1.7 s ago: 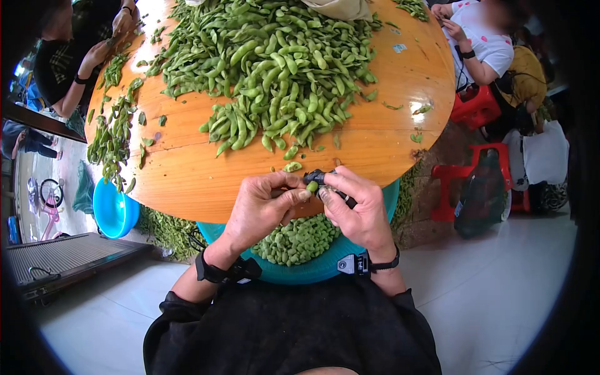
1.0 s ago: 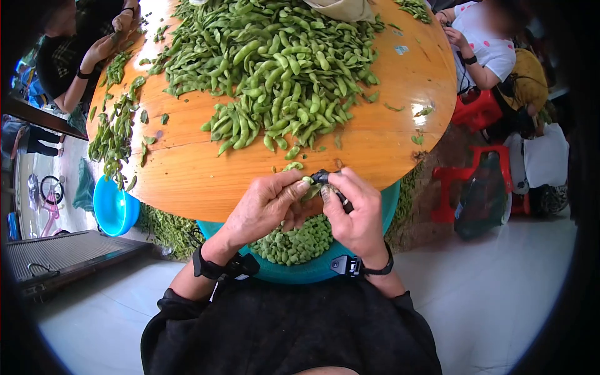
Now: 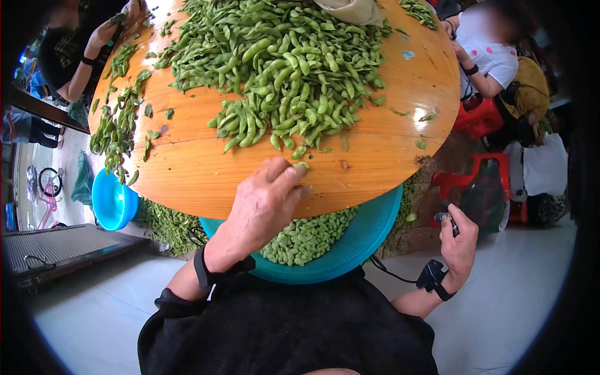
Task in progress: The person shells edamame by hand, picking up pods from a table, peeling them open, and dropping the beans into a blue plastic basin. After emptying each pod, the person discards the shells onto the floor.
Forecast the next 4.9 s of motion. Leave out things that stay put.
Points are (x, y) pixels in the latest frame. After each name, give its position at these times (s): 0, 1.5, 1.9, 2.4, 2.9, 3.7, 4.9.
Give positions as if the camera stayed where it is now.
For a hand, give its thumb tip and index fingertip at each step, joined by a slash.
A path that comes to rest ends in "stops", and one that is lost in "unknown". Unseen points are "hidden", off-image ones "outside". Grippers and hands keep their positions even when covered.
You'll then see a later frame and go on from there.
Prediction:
green edamame pod: (301, 167) (327, 194) (321, 204) hidden hidden hidden hidden
green edamame pod: (299, 152) (299, 152) (299, 152) (299, 152) (321, 180) (328, 196) (335, 194)
left hand: (297, 192)/(302, 172) (314, 191)/(309, 187) (317, 208)/(305, 215) (307, 180)/(309, 172) (316, 187)/(312, 180) (319, 199)/(310, 193) (218, 150)/(228, 137)
right hand: (446, 220)/(446, 208) (335, 200)/(336, 184) (330, 210)/(324, 200) (436, 229)/(435, 217) (349, 197)/(342, 182) (337, 196)/(327, 191) (342, 199)/(341, 189)

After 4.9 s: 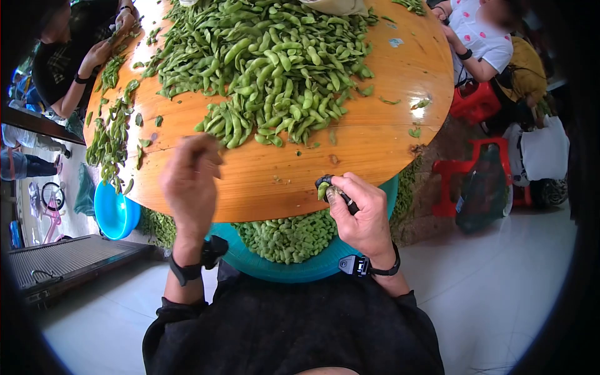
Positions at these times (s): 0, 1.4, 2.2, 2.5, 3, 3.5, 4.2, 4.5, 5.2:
green edamame pod: (322, 190) hidden (302, 195) (309, 185) (307, 189) (314, 196) (311, 200) (309, 202) (308, 195)
left hand: (203, 154)/(211, 140) (298, 210)/(299, 194) (292, 191)/(295, 201) (305, 193)/(302, 194) (297, 201)/(301, 178) (298, 207)/(306, 190) (295, 211)/(303, 181) (293, 207)/(307, 188) (308, 199)/(312, 189)
right hand: (331, 195)/(330, 184) (311, 211)/(306, 201) (312, 200)/(310, 188) (316, 193)/(313, 183) (318, 196)/(318, 186) (323, 202)/(319, 192) (321, 205)/(312, 195) (324, 204)/(319, 196) (320, 203)/(319, 190)

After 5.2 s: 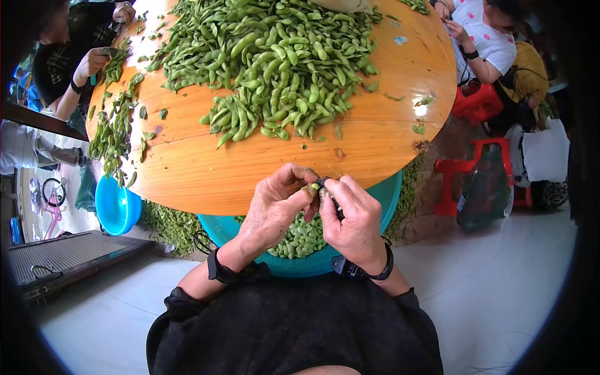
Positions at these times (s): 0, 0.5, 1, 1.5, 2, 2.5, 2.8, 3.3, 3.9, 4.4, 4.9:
green edamame pod: (267, 132) (267, 132) (267, 132) (282, 146) (297, 160) (312, 174) (312, 177) (313, 184) (380, 176) hidden hidden
left hand: (314, 192)/(318, 182) (321, 192)/(327, 170) (313, 200)/(328, 169) (259, 142)/(266, 130) (268, 155)/(272, 145) (304, 182)/(301, 174) (303, 182)/(299, 176) (311, 187)/(309, 173) (317, 239)/(344, 218) (232, 139)/(231, 129) (298, 182)/(297, 177)
right hand: (326, 195)/(325, 182) (332, 193)/(338, 171) (339, 186)/(345, 172) (442, 196)/(444, 188) (341, 181)/(338, 163) (319, 185)/(309, 175) (320, 187)/(314, 177) (322, 189)/(315, 179) (390, 183)/(389, 169) (412, 186)/(411, 171) (323, 177)/(310, 166)

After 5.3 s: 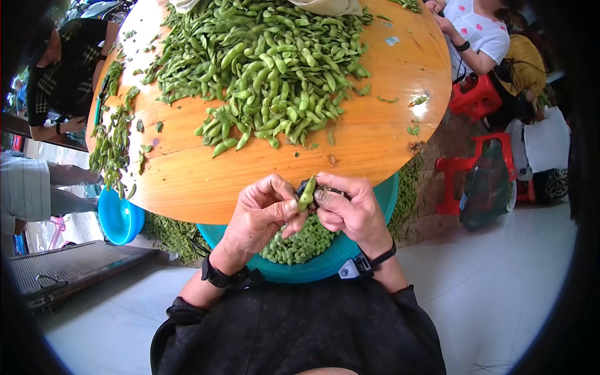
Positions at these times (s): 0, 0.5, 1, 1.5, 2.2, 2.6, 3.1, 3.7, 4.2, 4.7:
green edamame pod: (307, 193) (300, 216) (307, 194) (304, 180) (315, 187) (314, 190) (308, 186) (302, 188) hidden hidden
green edamame pod: (274, 142) (274, 142) (274, 142) (274, 142) (274, 142) (274, 142) (274, 142) (274, 142) (274, 142) (303, 173)
left hand: (297, 201)/(292, 199) (303, 193)/(300, 199) (304, 195)/(304, 193) (306, 184)/(315, 171) (305, 183)/(316, 187) (309, 193)/(306, 206) (305, 193)/(307, 203) (297, 194)/(307, 190) (264, 175)/(281, 160) (296, 178)/(293, 173)
right hand: (321, 192)/(310, 185) (315, 212)/(307, 205) (320, 199)/(317, 190) (318, 192)/(318, 177) (328, 186)/(320, 182) (326, 195)/(329, 181) (318, 187)/(312, 180) (313, 192)/(316, 177) (448, 201)/(452, 190) (352, 199)/(344, 182)

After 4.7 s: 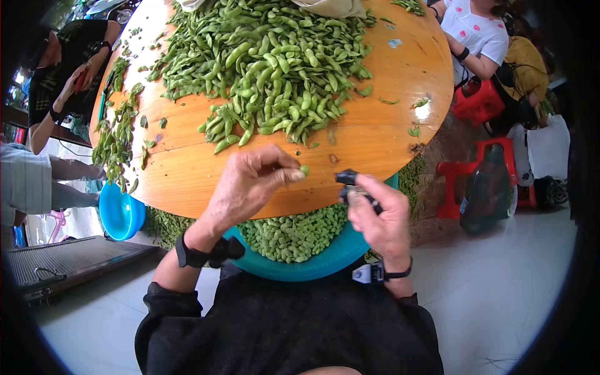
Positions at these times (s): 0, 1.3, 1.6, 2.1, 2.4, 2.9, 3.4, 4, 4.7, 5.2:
green edamame pod: (304, 171) hidden (310, 196) hidden hidden hidden hidden hidden hidden hidden
green edamame pod: (247, 136) (247, 136) (247, 136) (247, 136) (266, 149) (299, 173) (307, 186) (299, 214) (307, 189) (303, 175)
left hand: (297, 175)/(293, 171) (310, 199)/(303, 204) (305, 202)/(303, 206) (283, 222)/(294, 218) (239, 139)/(236, 129) (292, 188)/(287, 182) (297, 200)/(289, 197) (298, 194)/(295, 193) (297, 188)/(305, 184) (303, 180)/(315, 167)
right hand: (352, 198)/(344, 181) (322, 203)/(320, 187) (318, 201)/(312, 192) (419, 223)/(413, 211) (415, 197)/(414, 185) (310, 184)/(299, 172) (315, 189)/(305, 180) (312, 214)/(307, 205) (319, 195)/(316, 183) (315, 190)/(314, 172)

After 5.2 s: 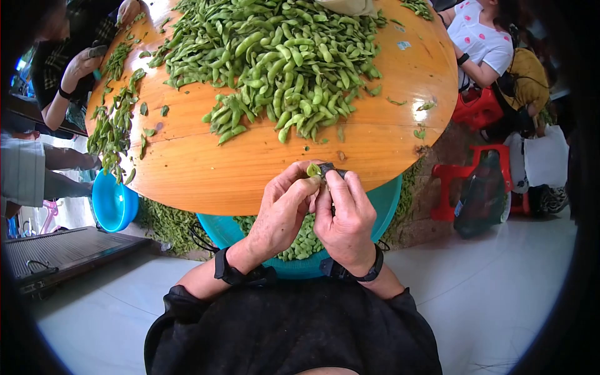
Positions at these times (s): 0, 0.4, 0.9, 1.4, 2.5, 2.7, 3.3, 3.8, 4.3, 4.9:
green edamame pod: (313, 172) (308, 172) (322, 183) (318, 185) (410, 214) hidden hidden hidden hidden hidden
green edamame pod: (283, 134) (283, 134) (283, 134) (283, 134) (283, 134) (282, 135) (312, 171) (317, 194) (319, 197) (311, 188)
left hand: (314, 177)/(327, 163) (305, 178)/(320, 163) (313, 179)/(317, 157) (306, 190)/(326, 174) (323, 251)/(337, 235) (285, 146)/(284, 131) (304, 177)/(299, 173) (308, 194)/(300, 183) (309, 200)/(304, 181) (300, 186)/(311, 182)
right hand: (326, 187)/(327, 169) (328, 182)/(330, 165) (330, 180)/(334, 167) (330, 183)/(336, 168) (419, 202)/(420, 192) (432, 190)/(436, 183) (324, 188)/(311, 172) (330, 196)/(315, 186) (327, 205)/(321, 191) (311, 198)/(320, 175)

